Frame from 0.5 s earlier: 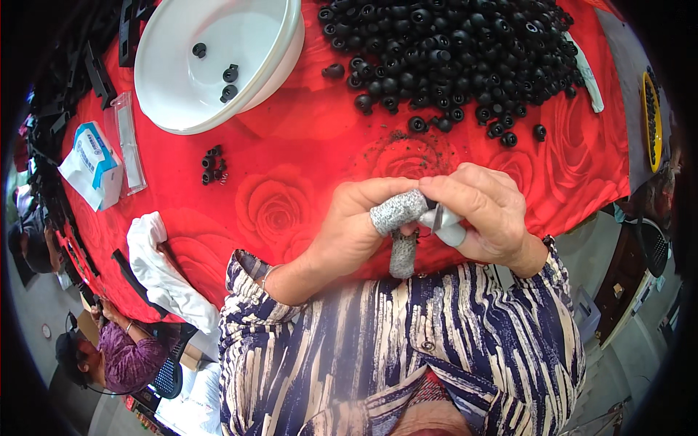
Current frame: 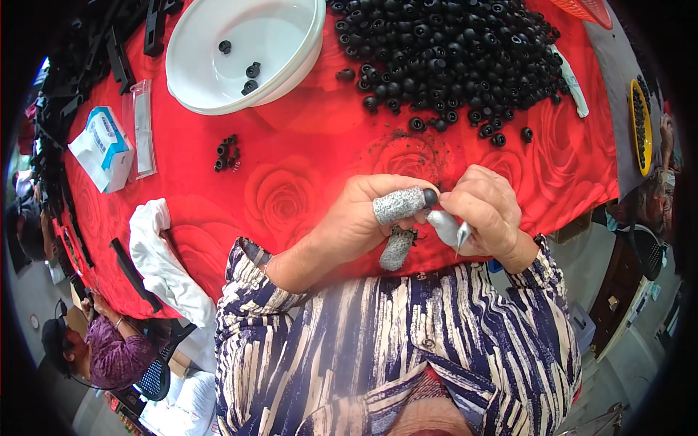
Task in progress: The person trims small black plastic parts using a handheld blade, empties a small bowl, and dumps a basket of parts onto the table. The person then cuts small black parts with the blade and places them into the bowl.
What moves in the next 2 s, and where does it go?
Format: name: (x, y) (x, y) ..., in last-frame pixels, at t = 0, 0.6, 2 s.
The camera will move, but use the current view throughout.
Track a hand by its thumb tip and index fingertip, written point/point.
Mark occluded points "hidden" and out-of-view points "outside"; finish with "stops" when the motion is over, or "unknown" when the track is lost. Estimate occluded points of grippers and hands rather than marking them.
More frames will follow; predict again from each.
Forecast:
left hand: (413, 196)/(433, 187) (416, 202)/(433, 188) (414, 202)/(428, 207)

